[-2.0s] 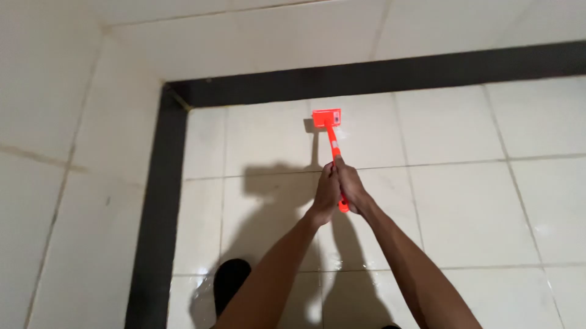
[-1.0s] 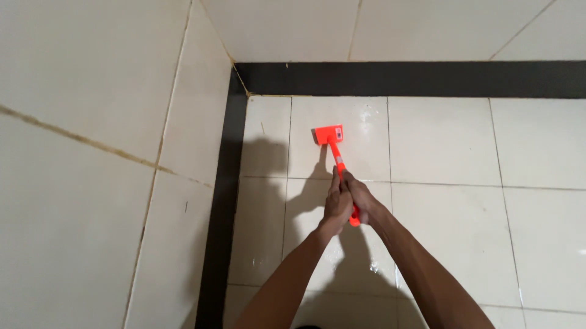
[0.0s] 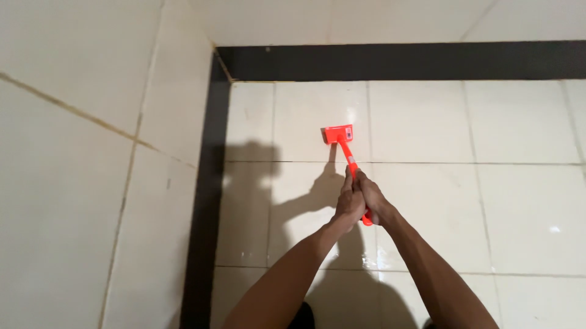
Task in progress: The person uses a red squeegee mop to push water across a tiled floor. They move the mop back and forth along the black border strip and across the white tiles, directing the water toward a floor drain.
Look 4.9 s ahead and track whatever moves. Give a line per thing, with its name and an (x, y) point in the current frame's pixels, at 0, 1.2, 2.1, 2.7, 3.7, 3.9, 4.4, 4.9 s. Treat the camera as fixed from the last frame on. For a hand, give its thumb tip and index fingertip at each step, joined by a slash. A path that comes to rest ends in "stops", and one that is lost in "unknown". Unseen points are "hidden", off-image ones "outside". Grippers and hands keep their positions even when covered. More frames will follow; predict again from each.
red squeegee mop: (351, 161) (307, 171) (315, 154) (253, 157) (287, 127) (252, 134) (296, 136) (334, 129)
left hand: (360, 179)/(349, 168) (318, 192)/(313, 177) (320, 169)/(317, 159) (259, 169)/(263, 169) (293, 144)/(287, 133) (257, 147)/(251, 139) (294, 151)/(307, 144) (340, 148)/(332, 133)
right hand: (360, 172)/(355, 189) (317, 181)/(304, 194) (322, 163)/(314, 177) (263, 163)/(258, 181) (296, 136)/(292, 153) (261, 141)/(256, 161) (306, 143)/(298, 160) (344, 138)/(333, 154)

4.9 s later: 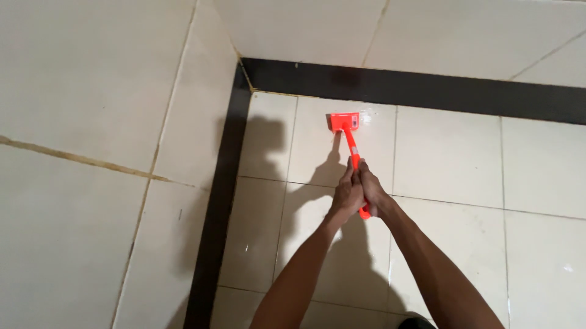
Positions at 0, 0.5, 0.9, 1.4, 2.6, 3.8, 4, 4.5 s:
red squeegee mop: (353, 152) (267, 152) (298, 169) (393, 172) (318, 179) (260, 201) (265, 205) (357, 218)
left hand: (358, 173)/(351, 155) (273, 169)/(270, 160) (311, 188)/(305, 173) (398, 196)/(389, 176) (330, 199)/(323, 184) (268, 221)/(263, 205) (273, 223)/(270, 210) (368, 242)/(356, 220)
right hand: (363, 162)/(349, 177) (278, 160)/(269, 178) (311, 176)/(302, 197) (403, 183)/(389, 202) (330, 186)/(321, 208) (273, 205)/(266, 228) (277, 209)/(278, 234) (369, 227)/(358, 253)

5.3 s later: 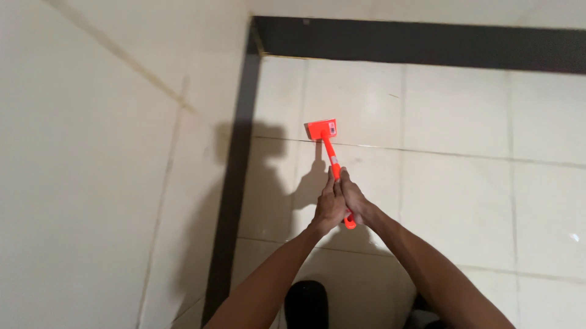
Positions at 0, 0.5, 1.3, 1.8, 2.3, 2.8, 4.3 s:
red squeegee mop: (334, 161) (286, 169) (446, 191) (382, 157) (371, 152) (459, 155) (510, 176)
left hand: (341, 181)/(331, 166) (297, 189)/(290, 178) (447, 222)/(438, 193) (383, 181)/(376, 160) (375, 176)/(369, 160) (461, 188)/(458, 167) (503, 197)/(503, 184)
right hand: (345, 170)/(332, 191) (299, 175)/(295, 200) (454, 206)/(433, 223) (390, 167)/(374, 186) (374, 161)/(364, 180) (464, 164)/(452, 183) (511, 186)/(483, 200)

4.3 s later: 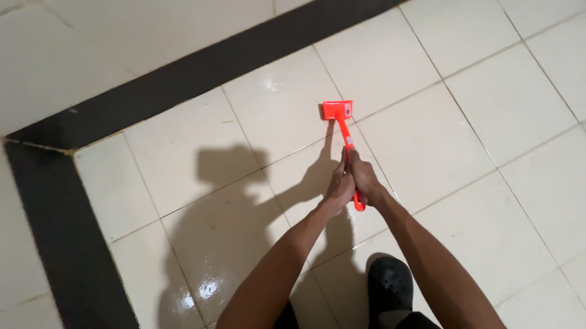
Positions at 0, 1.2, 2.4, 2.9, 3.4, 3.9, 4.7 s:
red squeegee mop: (349, 142) (276, 145) (304, 117) (294, 134) (352, 143) (280, 150) (358, 163)
left hand: (351, 165)/(349, 150) (286, 164)/(277, 152) (309, 139)/(300, 121) (304, 154)/(291, 139) (358, 165)/(346, 146) (290, 170)/(280, 153) (362, 188)/(352, 164)
right hand: (354, 150)/(344, 172) (284, 151)/(286, 177) (310, 123)/(306, 148) (301, 138)/(300, 165) (359, 149)/(349, 173) (287, 154)/(284, 178) (365, 168)/(358, 195)

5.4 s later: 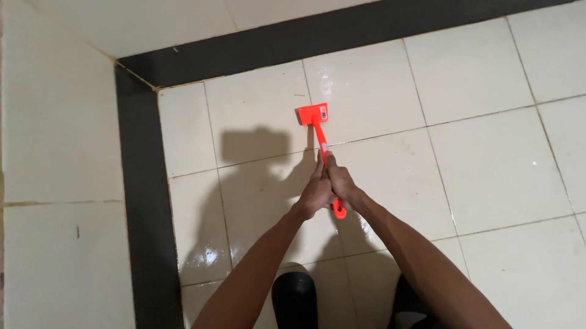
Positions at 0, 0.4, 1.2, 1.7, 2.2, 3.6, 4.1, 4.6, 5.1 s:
red squeegee mop: (324, 147) (371, 152) (336, 155) (363, 157) (445, 172) (451, 114) (482, 132) (464, 121) (450, 137)
left hand: (331, 173)/(318, 149) (376, 175)/(369, 157) (346, 182)/(330, 156) (369, 171)/(377, 173) (445, 191)/(443, 181) (451, 135)/(449, 117) (477, 157)/(478, 132) (464, 129)/(464, 138) (452, 158)/(443, 143)
right hand: (330, 153)/(323, 179) (379, 157)/(373, 187) (344, 159)/(341, 186) (373, 161)/(369, 193) (450, 180)/(427, 201) (458, 119)/(437, 141) (484, 140)/(461, 161) (467, 127)/(439, 146) (460, 143)/(442, 171)

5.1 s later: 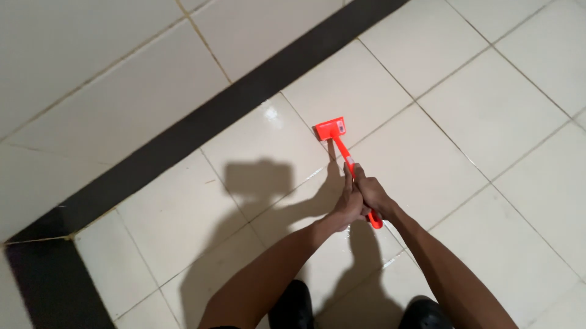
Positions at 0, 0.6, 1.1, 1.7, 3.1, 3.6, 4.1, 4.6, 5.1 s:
red squeegee mop: (350, 161) (347, 153) (316, 119) (382, 129) (369, 101) (364, 72) (342, 92) (318, 117) (331, 120)
left hand: (359, 180)/(349, 166) (361, 175)/(343, 159) (328, 142)/(311, 123) (387, 157)/(377, 132) (369, 124)/(362, 104) (365, 98)/(357, 76) (347, 113)/(336, 98) (324, 134)/(317, 129) (347, 128)/(345, 135)
right hand: (358, 164)/(357, 194) (356, 157)/(358, 187) (324, 121)/(325, 148) (390, 133)/(384, 161) (371, 110)/(369, 125) (367, 83)/(364, 101) (347, 99)/(343, 118) (324, 121)/(319, 141) (339, 135)/(339, 154)

